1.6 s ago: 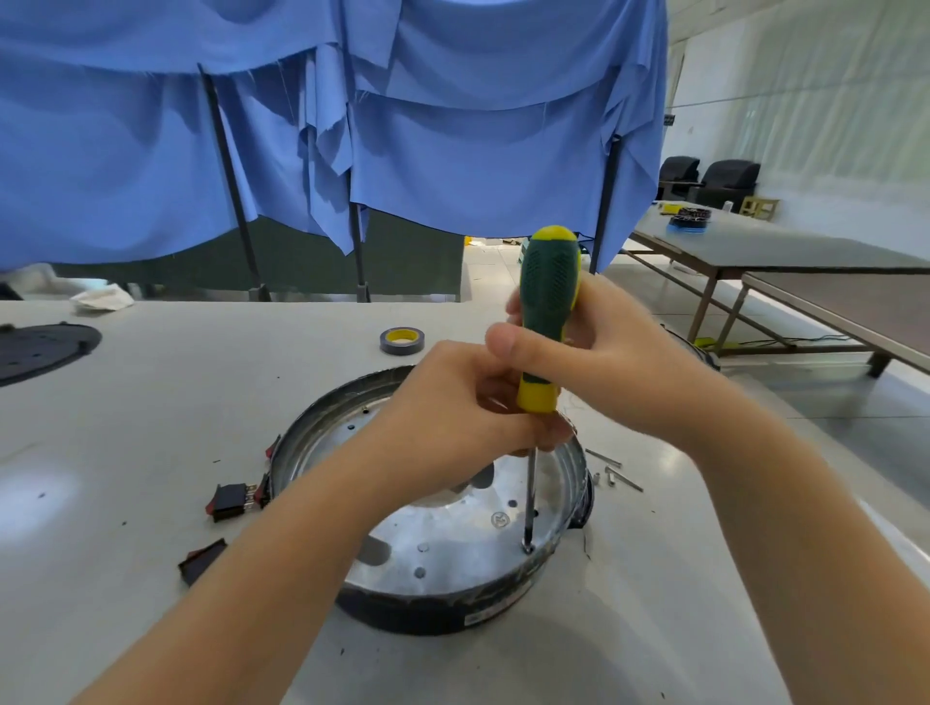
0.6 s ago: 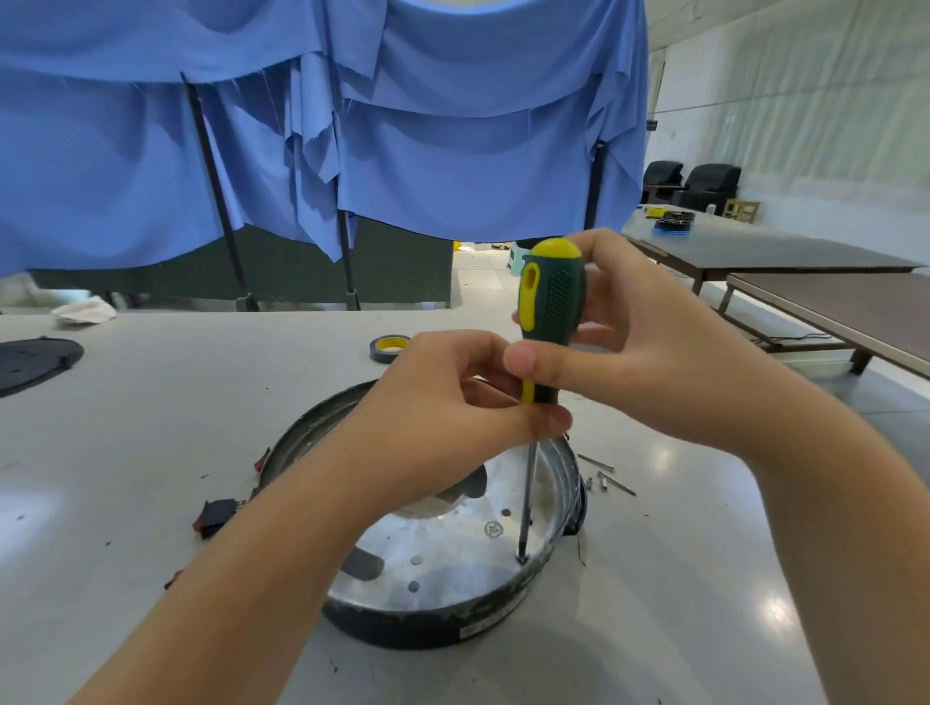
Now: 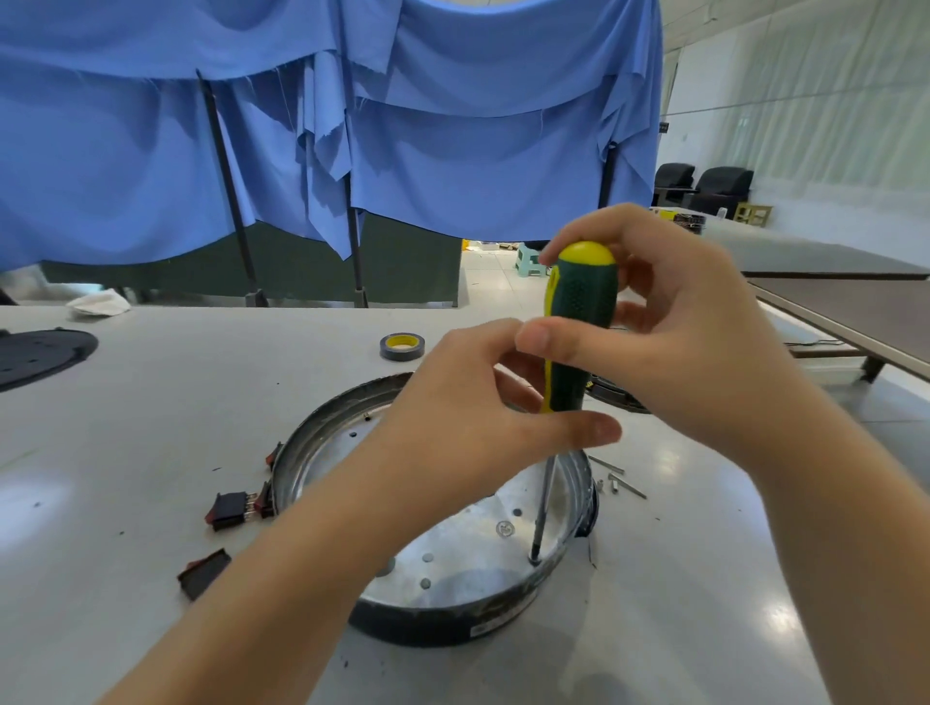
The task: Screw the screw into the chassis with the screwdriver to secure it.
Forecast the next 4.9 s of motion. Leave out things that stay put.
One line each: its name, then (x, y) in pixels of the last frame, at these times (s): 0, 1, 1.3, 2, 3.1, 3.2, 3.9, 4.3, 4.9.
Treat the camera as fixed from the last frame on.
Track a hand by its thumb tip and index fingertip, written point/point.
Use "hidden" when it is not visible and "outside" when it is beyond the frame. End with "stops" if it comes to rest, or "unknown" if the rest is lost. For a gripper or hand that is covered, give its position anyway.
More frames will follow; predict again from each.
left hand: (625, 425)/(591, 364) (584, 422)/(577, 367) (573, 412)/(590, 361) (570, 408)/(591, 368) (616, 421)/(598, 369) (626, 423)/(592, 370) (639, 424)/(597, 361) (581, 422)/(588, 350) (590, 423)/(588, 357)
right hand: (511, 330)/(535, 263) (518, 292)/(556, 238) (558, 310)/(531, 239) (569, 307)/(538, 218) (576, 302)/(554, 239) (552, 310)/(555, 256) (533, 314)/(566, 261) (579, 267)/(542, 224) (537, 272)/(520, 244)

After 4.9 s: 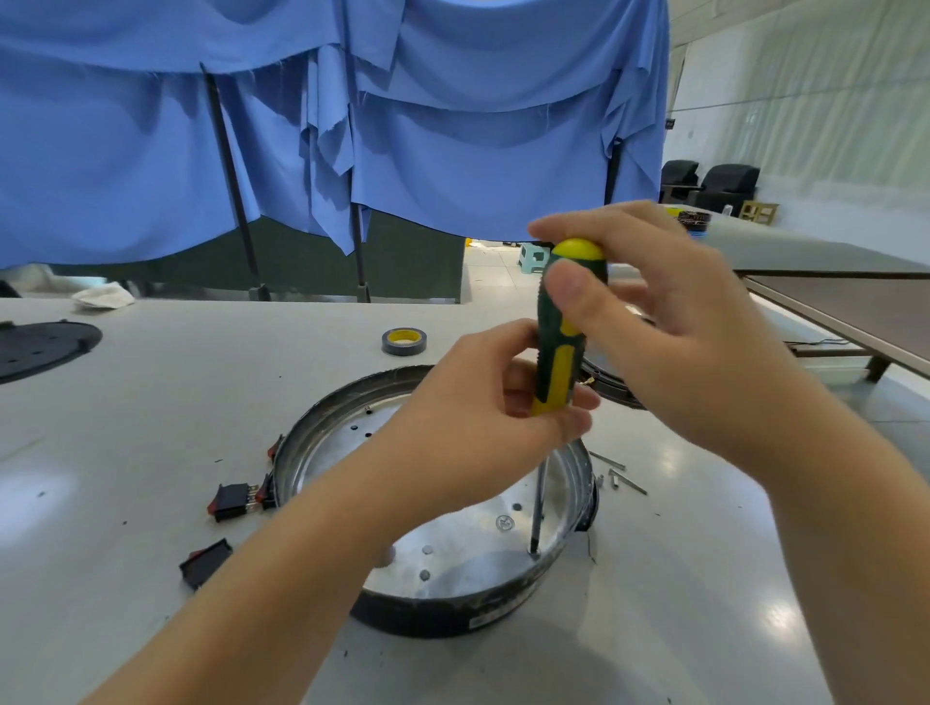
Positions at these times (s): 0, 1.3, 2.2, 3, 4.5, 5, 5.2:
round black and silver chassis: (439, 517) (439, 517) (435, 498) stops
left hand: (592, 417)/(590, 351) (534, 522)/(517, 484) (506, 579)/(483, 536) stops
right hand: (540, 264)/(523, 236) (575, 306)/(526, 225) (510, 297)/(538, 249) (550, 265)/(518, 240) (522, 317)/(516, 241) (531, 331)/(510, 239) (533, 329)/(519, 247)

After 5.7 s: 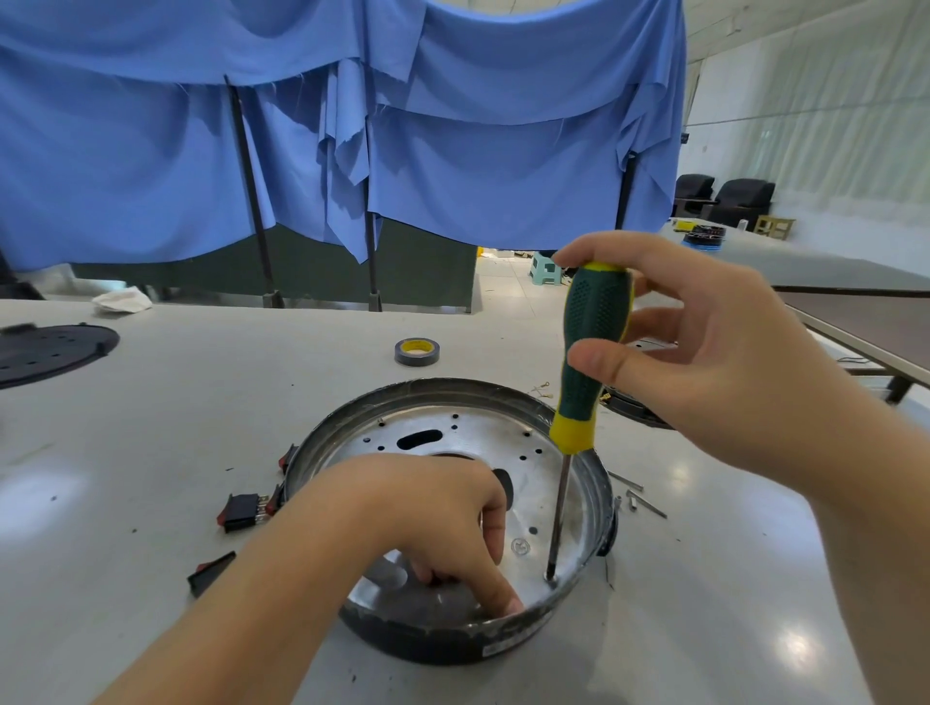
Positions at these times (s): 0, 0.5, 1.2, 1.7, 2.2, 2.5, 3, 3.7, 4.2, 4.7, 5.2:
green and yellow screwdriver: (574, 420) (580, 428) (575, 431) (585, 428) (701, 436) (709, 497) (707, 528) (721, 551) stops
left hand: (523, 607)/(498, 561) (520, 602)/(500, 559) (521, 604)/(498, 562) (518, 600)/(497, 559) (536, 609)/(505, 563) (561, 600)/(524, 558) (568, 591)/(534, 547) (459, 513)/(449, 467) (471, 532)/(466, 473) (469, 633)/(429, 548) (411, 634)/(338, 573)
right hand: (560, 359)/(546, 263) (559, 346)/(536, 256) (551, 368)/(533, 252) (554, 346)/(548, 238) (642, 356)/(655, 299) (641, 441)/(633, 389) (647, 486)/(641, 433) (624, 516)/(631, 501) (617, 473)/(621, 477) (502, 536)/(501, 536) (541, 522)/(540, 513)

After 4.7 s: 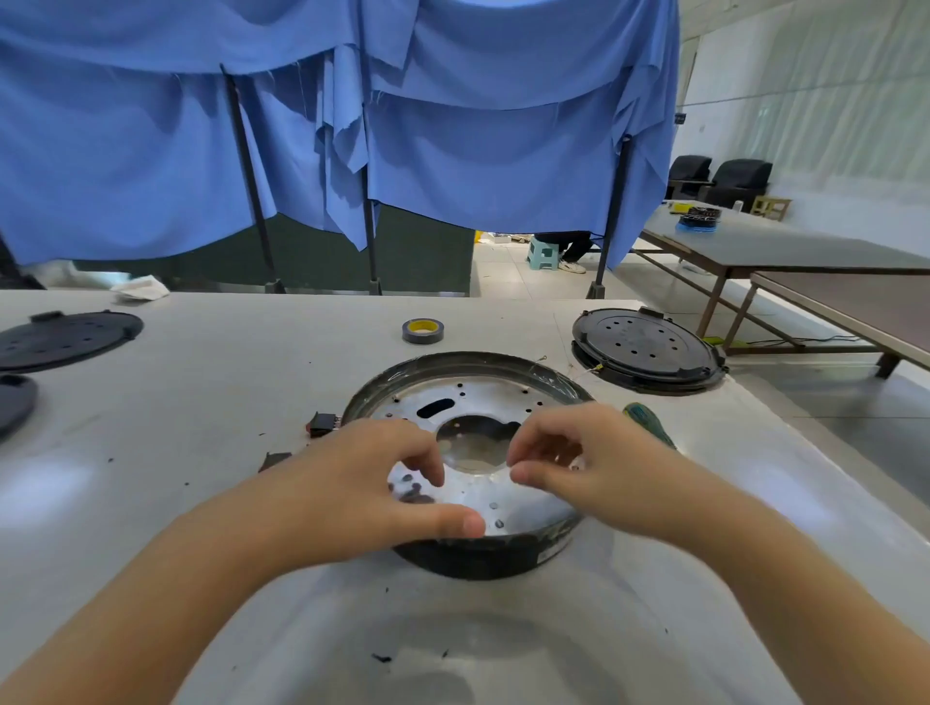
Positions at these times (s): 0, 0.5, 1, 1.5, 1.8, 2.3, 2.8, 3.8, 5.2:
round black and silver chassis: (469, 461) (476, 459) (466, 453) (471, 417) (468, 404) (466, 408) (466, 411) (448, 367) (452, 386)
silver screw: hidden (536, 454) (540, 463) (519, 477) (507, 484) (491, 492) (491, 496) (452, 468) hidden
left hand: (484, 532)/(446, 482) (434, 551)/(370, 507) (490, 532)/(425, 524) (505, 437)/(477, 397) (510, 406)/(474, 373) (513, 423)/(479, 391) (517, 425)/(483, 393) (443, 366)/(408, 354) (472, 389)/(431, 373)
right hand: (507, 472)/(507, 471) (540, 460)/(539, 450) (542, 467)/(542, 457) (478, 556)/(482, 556) (511, 502)/(494, 493) (500, 511)/(471, 501) (493, 509)/(472, 506) (457, 468)/(442, 481) (470, 469)/(457, 466)

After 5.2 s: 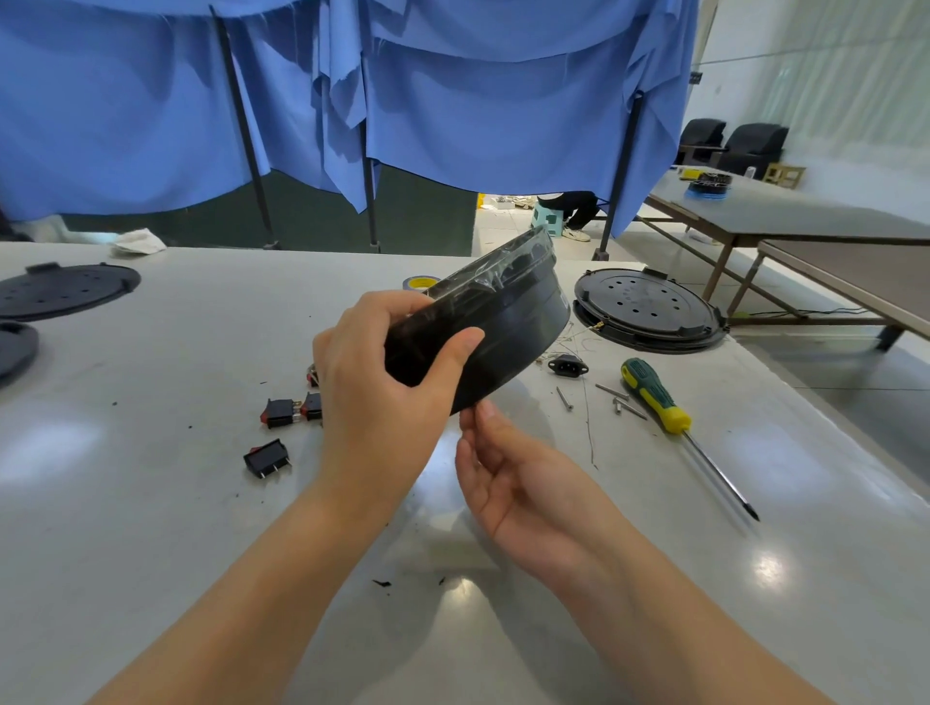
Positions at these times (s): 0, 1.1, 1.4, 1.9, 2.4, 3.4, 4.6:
round black and silver chassis: (453, 329) (467, 390) (465, 391) (468, 394) (469, 395) (469, 396) (461, 391)
left hand: (474, 327)/(433, 309) (542, 443)/(495, 451) (549, 458)/(504, 450) (543, 468)/(506, 461) (539, 464)/(502, 469) (559, 462)/(497, 474) (531, 476)/(488, 449)
right hand: (471, 407)/(457, 406) (563, 455)/(541, 466) (564, 461)/(540, 471) (623, 457)/(579, 433) (642, 387)/(621, 380) (629, 390)/(611, 389) (504, 415)/(488, 412)

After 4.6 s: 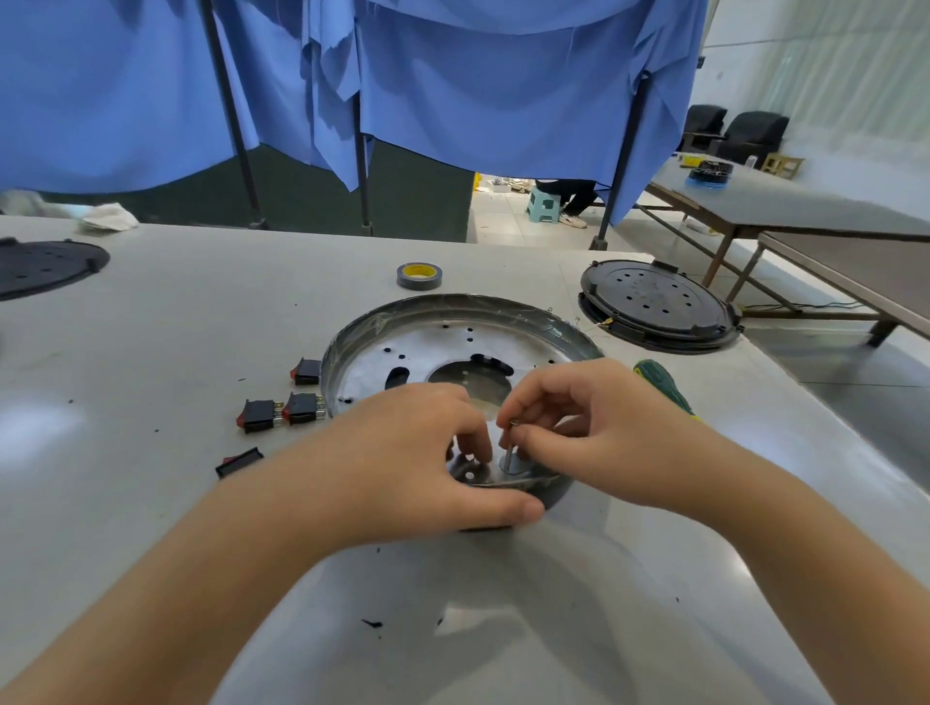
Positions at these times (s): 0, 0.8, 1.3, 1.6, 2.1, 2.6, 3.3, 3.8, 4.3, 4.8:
green and yellow screwdriver: (671, 395) (671, 395) (671, 395) (671, 395) (671, 395) (703, 432) (687, 372) (602, 282) (576, 286) (563, 315)
round black and silver chassis: (465, 403) (479, 401) (479, 405) (477, 402) (479, 399) (483, 404) (488, 405) (484, 406) (475, 404) (475, 406)
silver screw: (510, 449) (508, 443) (512, 475) (512, 482) (512, 482) hidden hidden hidden hidden hidden
left hand: (546, 507)/(494, 467) (507, 473)/(485, 449) (505, 482)/(490, 456) (509, 474)/(484, 450) (533, 467)/(488, 460) (533, 475)/(489, 463) (529, 476)/(494, 467) (524, 471)/(521, 471) (520, 471)/(540, 483) (525, 475)/(521, 479)
right hand: (512, 430)/(495, 427) (500, 438)/(501, 428) (504, 483)/(506, 464) (503, 471)/(501, 457) (600, 347)/(608, 348) (640, 409)/(661, 365) (632, 316)/(649, 306) (575, 173)/(589, 155) (550, 183)/(572, 147) (527, 231)/(552, 193)

